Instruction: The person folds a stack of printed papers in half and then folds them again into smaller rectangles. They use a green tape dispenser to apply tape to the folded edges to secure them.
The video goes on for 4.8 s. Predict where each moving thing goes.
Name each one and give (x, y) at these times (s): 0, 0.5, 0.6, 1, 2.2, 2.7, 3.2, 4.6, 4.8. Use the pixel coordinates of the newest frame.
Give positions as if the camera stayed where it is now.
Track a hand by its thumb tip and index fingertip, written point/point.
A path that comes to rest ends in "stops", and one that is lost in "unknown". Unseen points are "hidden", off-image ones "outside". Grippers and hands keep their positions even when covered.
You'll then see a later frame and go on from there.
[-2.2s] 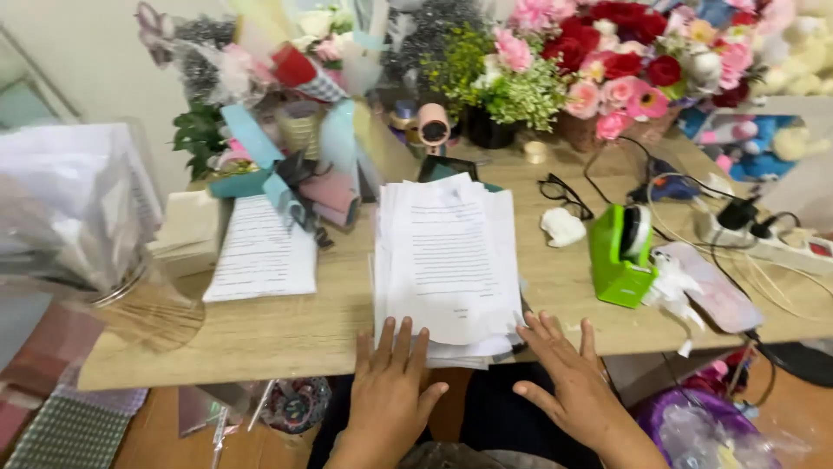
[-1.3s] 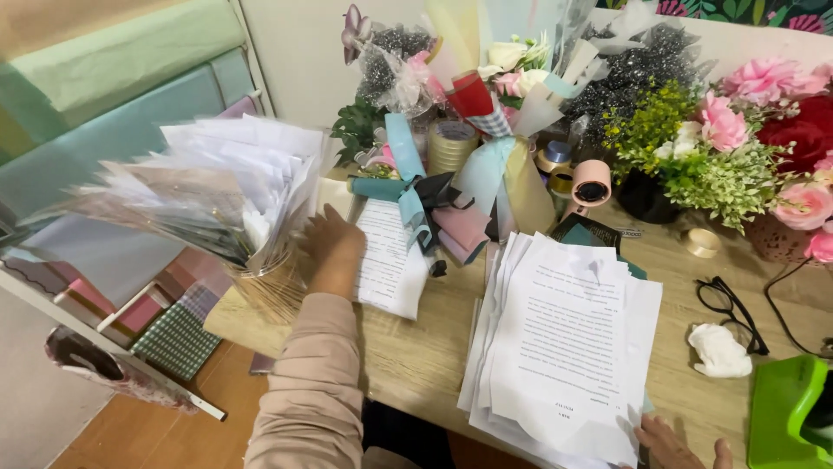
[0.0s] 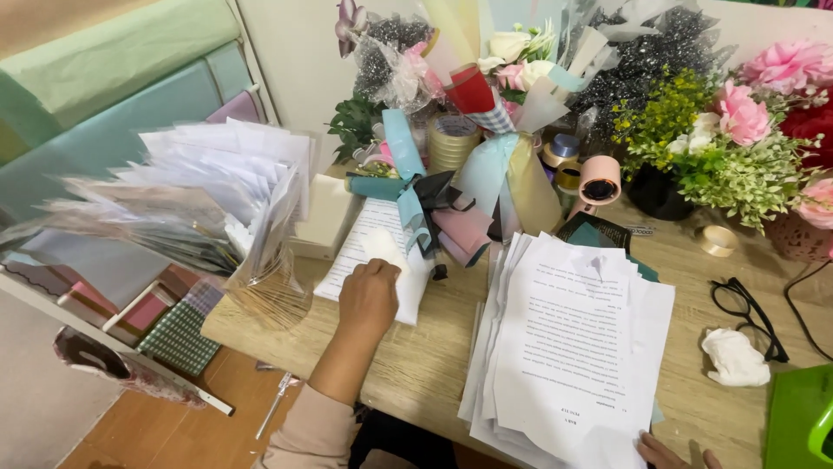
cream rectangular box: (325, 215) (336, 203) (335, 203) (328, 176) (593, 374) (594, 381) (587, 375) (588, 392) (589, 393)
left hand: (383, 276)/(390, 271) (351, 225)/(312, 221) (349, 229)/(315, 223) (347, 199)/(314, 224) (540, 396)/(552, 330) (538, 406)/(559, 348) (527, 405)/(552, 355) (547, 390)/(558, 356) (548, 387)/(559, 356)

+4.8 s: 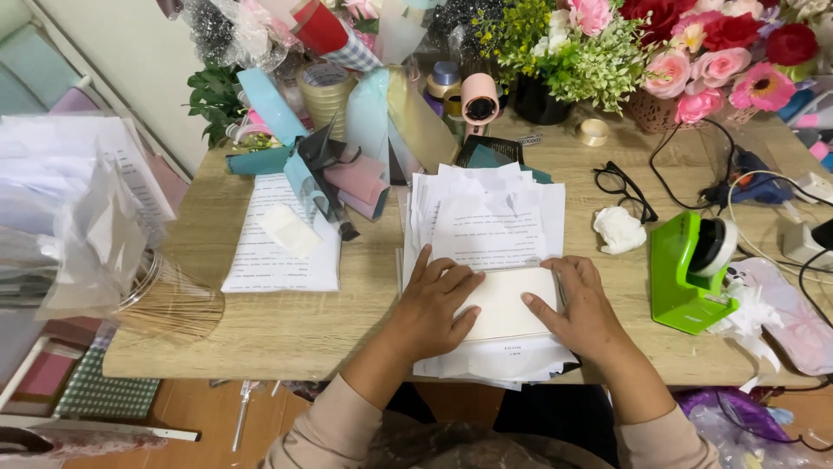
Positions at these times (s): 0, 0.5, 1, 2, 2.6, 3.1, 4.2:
cream rectangular box: (505, 304) (506, 311) (512, 323) (525, 323) (525, 328) (518, 322) (502, 305)
left hand: (477, 310)/(482, 278) (477, 321)/(475, 281) (484, 328)/(470, 292) (503, 350)/(501, 327) (499, 349)/(498, 323) (488, 335)/(457, 278) (471, 335)/(471, 315)
right hand: (527, 298)/(544, 264) (528, 302)/(550, 277) (539, 318)/(565, 289) (558, 350)/(564, 340) (544, 367)/(595, 298) (545, 342)/(603, 278) (532, 341)/(532, 299)

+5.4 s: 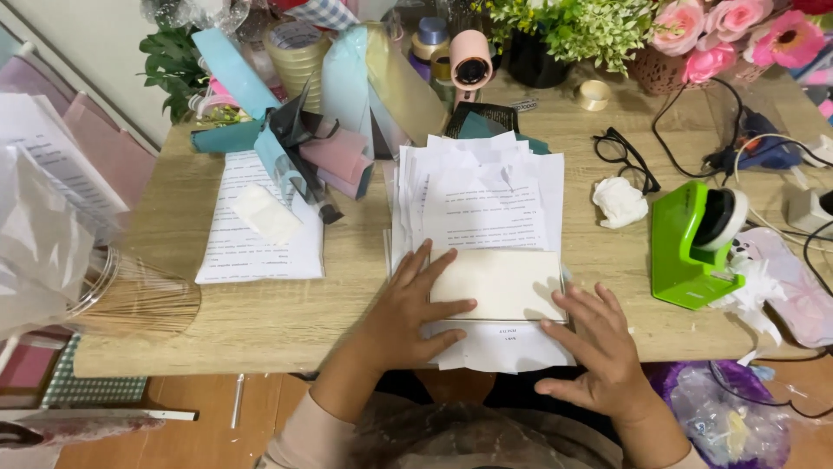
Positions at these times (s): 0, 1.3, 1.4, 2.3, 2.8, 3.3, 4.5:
cream rectangular box: (497, 284) (495, 276) (493, 275) (490, 268) (490, 269) stops
printed paper sheet: (491, 234) (491, 234) (491, 234) (476, 222) (470, 224) (467, 238) (490, 241)
left hand: (464, 334)/(476, 304) (459, 320)/(478, 273) (451, 335)/(476, 274) (446, 288)/(452, 279) (467, 346)/(460, 272) (468, 338)/(459, 275) (498, 344)/(498, 301)
right hand: (534, 386)/(540, 324) (544, 321)/(546, 318) (537, 304)/(539, 302) (536, 277)/(533, 275) (532, 282)/(534, 282) (532, 286)/(533, 288) (534, 281)/(534, 276)

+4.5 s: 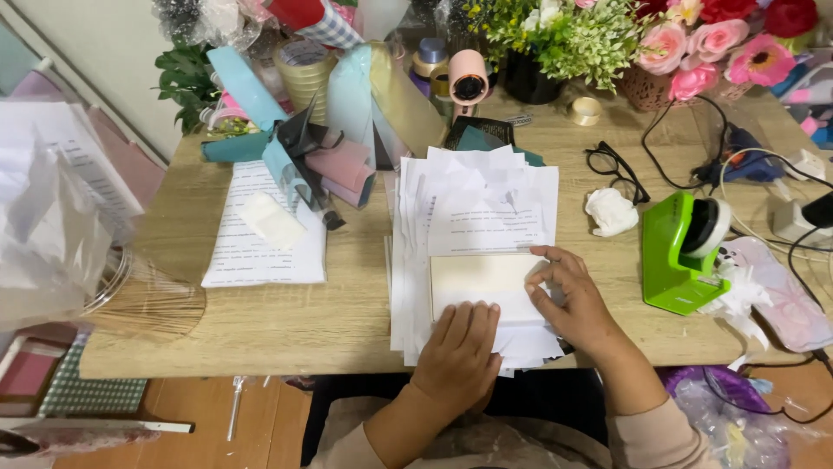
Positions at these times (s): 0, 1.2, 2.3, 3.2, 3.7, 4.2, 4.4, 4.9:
cream rectangular box: (485, 284) (488, 281) (487, 281) (470, 271) (482, 273) (496, 275) (502, 276) (482, 270)
printed paper sheet: (487, 244) (486, 236) (491, 230) (492, 222) (501, 222) (512, 222) (516, 222) (497, 224)
left hand: (496, 352)/(496, 309) (505, 358)/(494, 310) (502, 356)/(494, 310) (480, 349)/(470, 301) unknown
right hand: (531, 291)/(531, 286) (720, 266)/(717, 274) (706, 290)/(704, 296) (678, 280)/(679, 292) (663, 286)/(657, 291) (639, 280)/(640, 281) (609, 270)/(613, 267) (488, 275)/(488, 281)

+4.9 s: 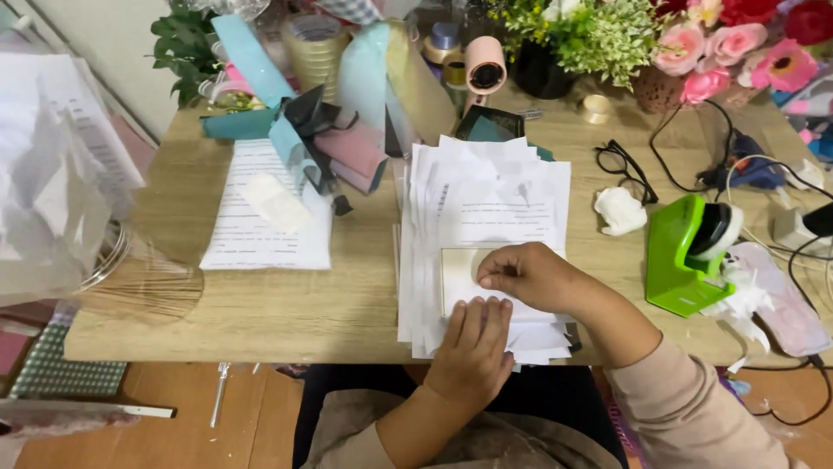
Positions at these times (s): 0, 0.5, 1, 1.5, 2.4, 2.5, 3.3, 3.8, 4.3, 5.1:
cream rectangular box: (475, 278) (456, 278) (455, 280) (456, 281) (469, 279) (463, 277) (484, 279) stops
left hand: (509, 353)/(507, 304) (513, 352)/(505, 303) (513, 350)/(507, 304) (516, 354)/(507, 305) (509, 354)/(505, 306) (509, 353)/(504, 306) (514, 358)/(517, 300) (514, 359)/(517, 303) (512, 354)/(519, 304) (517, 348)/(524, 302)
right hand: (482, 283)/(482, 289) (457, 287)/(462, 293) (460, 285)/(465, 287) (464, 282)/(463, 284) (471, 265)/(481, 243) (459, 285)/(476, 253) (690, 258)/(684, 274) (700, 272)/(695, 287) (691, 280)/(684, 293) (596, 279)/(591, 272)

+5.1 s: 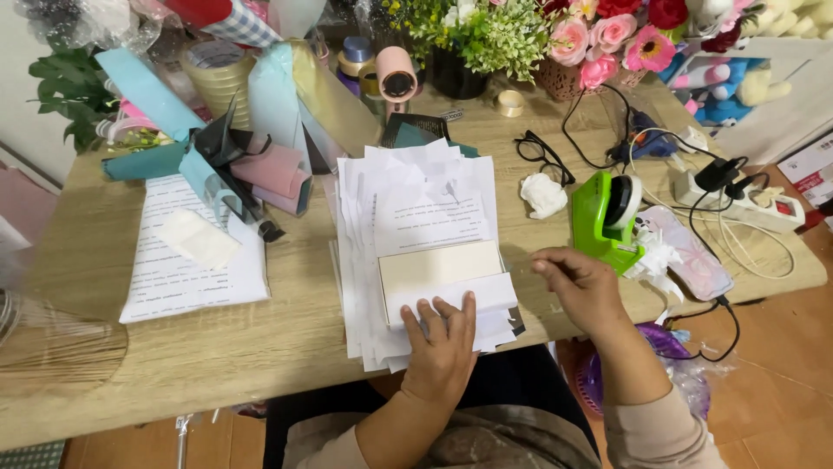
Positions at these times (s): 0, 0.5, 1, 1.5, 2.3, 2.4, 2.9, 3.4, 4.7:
printed paper sheet: (432, 232) (432, 232) (432, 232) (436, 227) (442, 222) (445, 239) (448, 263) (451, 278) (450, 290)
left hand: (472, 341)/(471, 295) (478, 345)/(472, 294) (480, 347)/(473, 293) (478, 336)/(460, 289) (387, 232)/(386, 231) (388, 247)/(393, 244) (408, 282)/(414, 261) (413, 288)/(425, 285) (460, 340)/(453, 294)
right hand: (538, 264)/(534, 258) (492, 276)/(487, 275) (487, 277)/(481, 277) (488, 230)/(499, 198) (496, 221)/(498, 213) (502, 233)/(500, 222) (496, 270)/(490, 255) (495, 273)/(489, 271) (480, 315)/(473, 299)

